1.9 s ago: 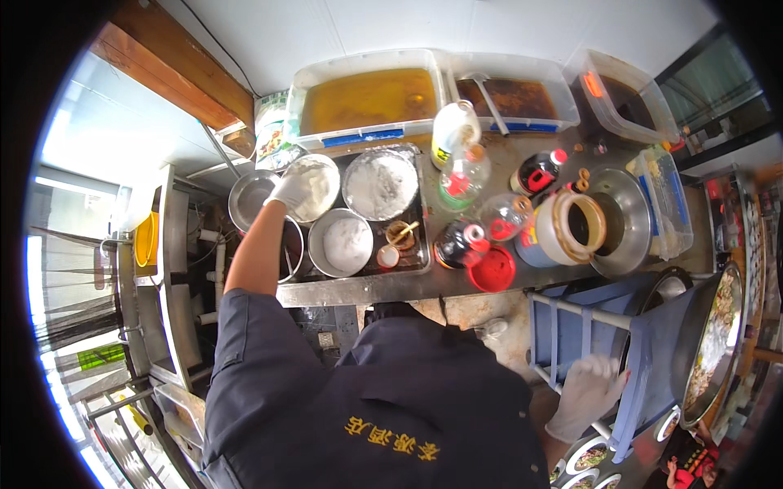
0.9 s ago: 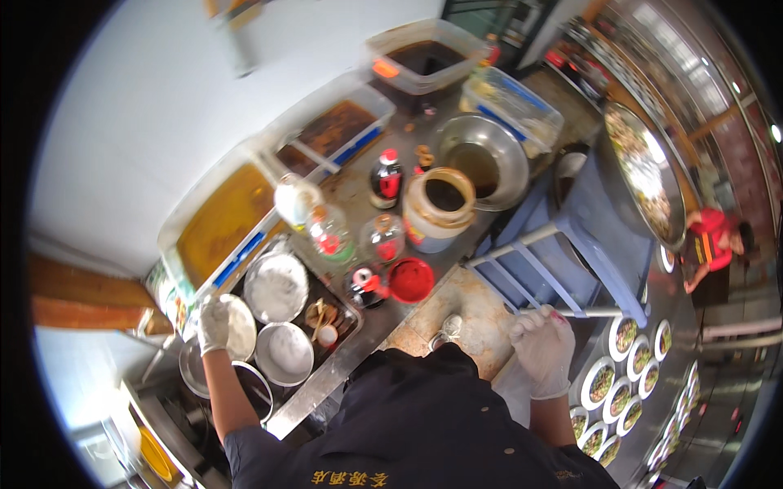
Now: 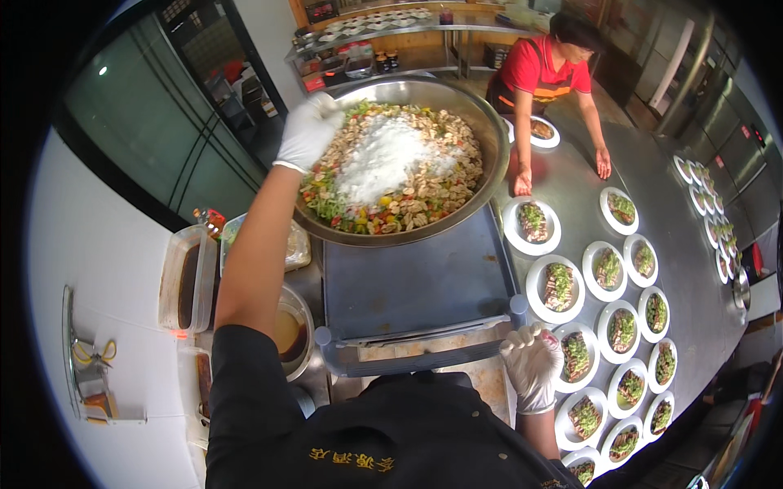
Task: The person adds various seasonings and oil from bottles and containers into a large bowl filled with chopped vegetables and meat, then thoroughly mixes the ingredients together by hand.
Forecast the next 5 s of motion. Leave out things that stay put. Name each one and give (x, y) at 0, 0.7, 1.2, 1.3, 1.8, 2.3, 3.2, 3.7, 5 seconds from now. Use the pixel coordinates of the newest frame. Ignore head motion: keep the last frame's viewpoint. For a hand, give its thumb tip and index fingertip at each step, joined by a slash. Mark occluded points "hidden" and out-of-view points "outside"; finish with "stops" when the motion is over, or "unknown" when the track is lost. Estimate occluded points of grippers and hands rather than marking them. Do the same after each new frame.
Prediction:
cooking oil bottle with green label: (214, 222) (214, 222) (214, 222) (214, 222) (214, 222) (214, 222) (214, 222) (214, 222) (262, 196)
left hand: (337, 118)/(334, 114) (293, 293)/(285, 274) outside outside (237, 486)/(232, 478) (221, 400)/(217, 387) (240, 265)/(242, 257) (261, 243)/(260, 236) (259, 274)/(255, 276)
right hand: (549, 336)/(536, 334) (431, 273)/(426, 274) (254, 352)/(255, 359) (250, 365)/(249, 374) (280, 347)/(278, 361) (293, 382)/(287, 382) (303, 218)/(297, 227) (324, 178)/(312, 189) (267, 195)/(270, 202)

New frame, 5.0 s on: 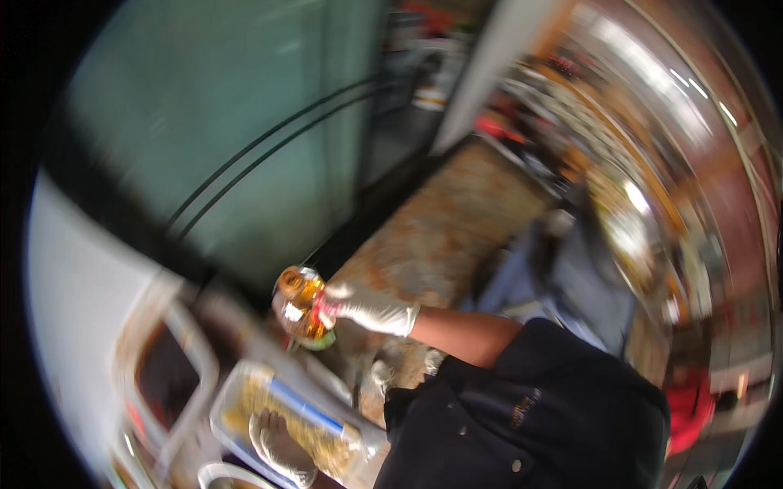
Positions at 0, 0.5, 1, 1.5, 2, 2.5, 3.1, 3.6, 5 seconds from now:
cooking oil bottle with green label: (306, 309) (701, 264) (704, 234) (698, 195) (705, 214) (697, 170) (696, 167) (698, 163) (690, 151)
left hand: (265, 434)/(256, 417) (554, 185)/(554, 177) (668, 195)/(664, 207) (657, 231)/(653, 239) (654, 233)/(650, 227) (663, 227)/(656, 229) (660, 231)/(659, 233) (665, 213)/(668, 226) (676, 175)/(687, 183)
right hand: (318, 303)/(320, 318) (678, 277)/(660, 273) (682, 241)/(673, 259) (665, 222)/(669, 242) (669, 213)/(674, 224) (671, 206)/(677, 215) (673, 208)/(686, 213) (672, 206)/(680, 214) (641, 205)/(641, 206)

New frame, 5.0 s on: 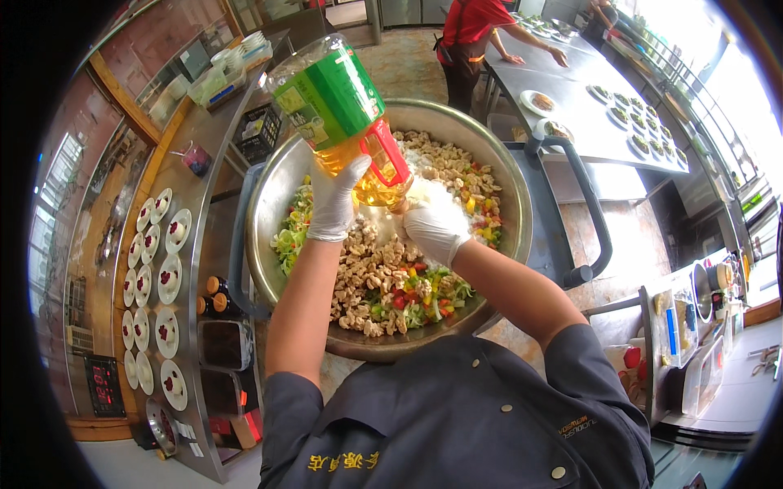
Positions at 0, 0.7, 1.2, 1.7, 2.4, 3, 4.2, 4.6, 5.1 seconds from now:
cooking oil bottle with green label: (343, 120) (335, 109) (335, 81) (331, 106) (436, 135) (427, 130) (367, 131) (410, 140) (467, 266)
left hand: (367, 159)/(346, 126) (360, 148)/(327, 113) (350, 127)/(326, 79) (344, 137)/(320, 87) (438, 158)/(424, 109) (431, 160)/(414, 105) (374, 166)/(355, 99) (426, 185)/(390, 108) (456, 286)/(485, 283)
right hand: (404, 217)/(402, 217) (390, 188)/(390, 202) (350, 128)/(346, 67) (347, 133)/(340, 72) (445, 152)/(449, 104) (434, 153)/(439, 95) (377, 158)/(379, 95) (417, 176)/(423, 98) (474, 230)/(452, 211)

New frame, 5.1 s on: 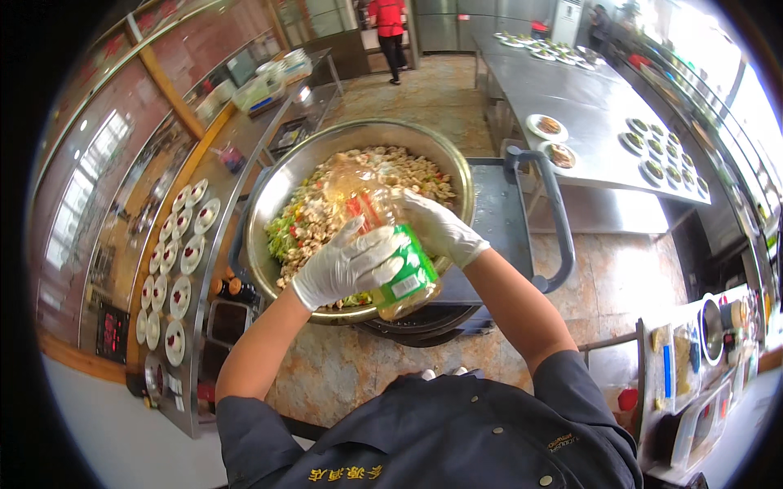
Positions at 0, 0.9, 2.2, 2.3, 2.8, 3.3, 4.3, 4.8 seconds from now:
cooking oil bottle with green label: (389, 251) (645, 422) hidden hidden hidden hidden hidden hidden
glass jar of purple jam: (231, 158) (231, 158) (231, 158) (231, 158) (231, 158) (231, 158) (227, 164) (203, 168)
long metal spoon: (217, 150) (217, 150) (217, 150) (217, 150) (217, 150) (217, 150) (217, 150) (196, 170)
left hand: (378, 266)/(397, 264) (580, 367)/(610, 368) (341, 415)/(338, 406) (318, 409)/(309, 395) (251, 401)/(251, 399) (210, 293)/(210, 289) (217, 170)/(215, 173) (205, 181)/(205, 180)
right hand: (400, 221)/(385, 205) (652, 423)/(663, 428) (458, 364)/(466, 367) (395, 368)/(404, 370) (256, 344)/(256, 342) (257, 240)/(259, 241) (231, 158)/(234, 160) (207, 168)/(209, 167)

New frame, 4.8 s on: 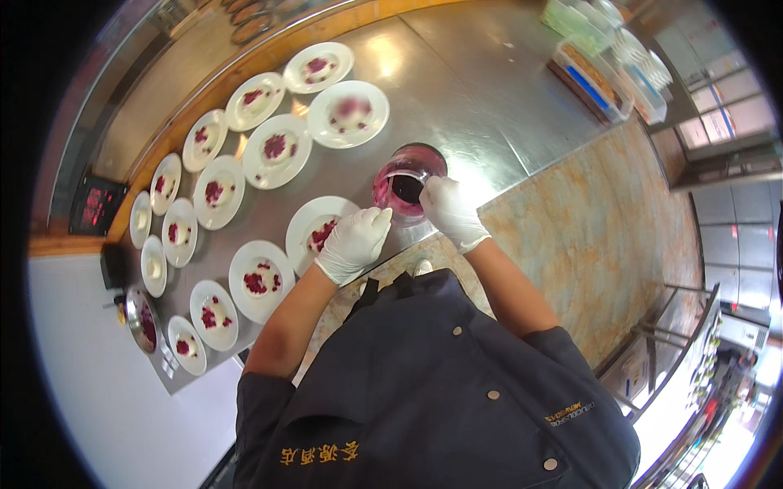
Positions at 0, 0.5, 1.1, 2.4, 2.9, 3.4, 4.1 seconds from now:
glass jar of purple jam: (410, 182) (323, 214) (323, 208) (435, 176) (424, 176) (436, 172) (436, 172)
long metal spoon: (389, 196) (307, 249) (256, 265) (298, 283) (287, 264) (413, 181) hidden
left hand: (386, 224)/(388, 212) (313, 252)/(319, 245) (247, 262)/(260, 256) (316, 313)/(310, 299) (269, 310)/(274, 296) (402, 205)/(404, 195) (487, 256)/(501, 237)
right hand: (419, 190)/(427, 193) (343, 197)/(349, 199) (337, 185)/(330, 180) (461, 168)/(461, 173) (447, 165)/(449, 176) (454, 192)/(451, 201) (444, 456)/(438, 453)

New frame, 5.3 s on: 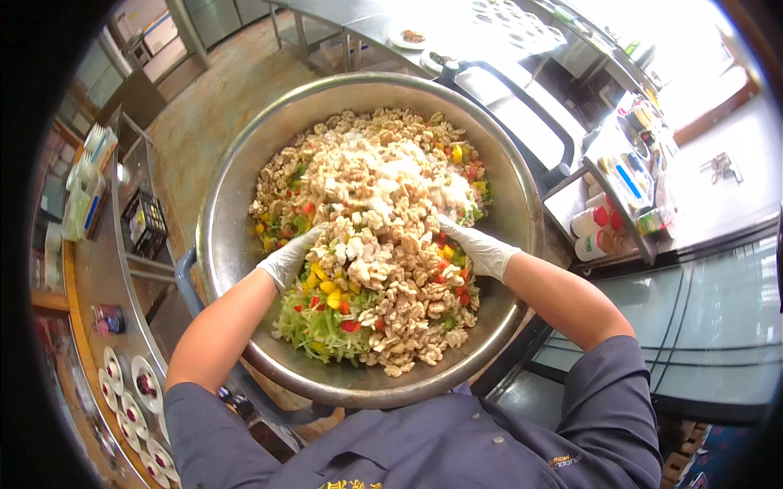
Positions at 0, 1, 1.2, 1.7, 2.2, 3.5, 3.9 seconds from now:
left hand: (326, 223)/(346, 232) (336, 202)/(345, 208) (350, 187)/(357, 186) (299, 185)/(278, 186) (346, 185)/(345, 182) (322, 190)/(323, 187) (354, 256)/(352, 266)
right hand: (439, 216)/(425, 227) (422, 182)/(409, 179) (422, 178)/(408, 177) (444, 146)/(443, 123) (390, 171)/(375, 156) (421, 163)/(410, 160) (423, 234)/(419, 255)

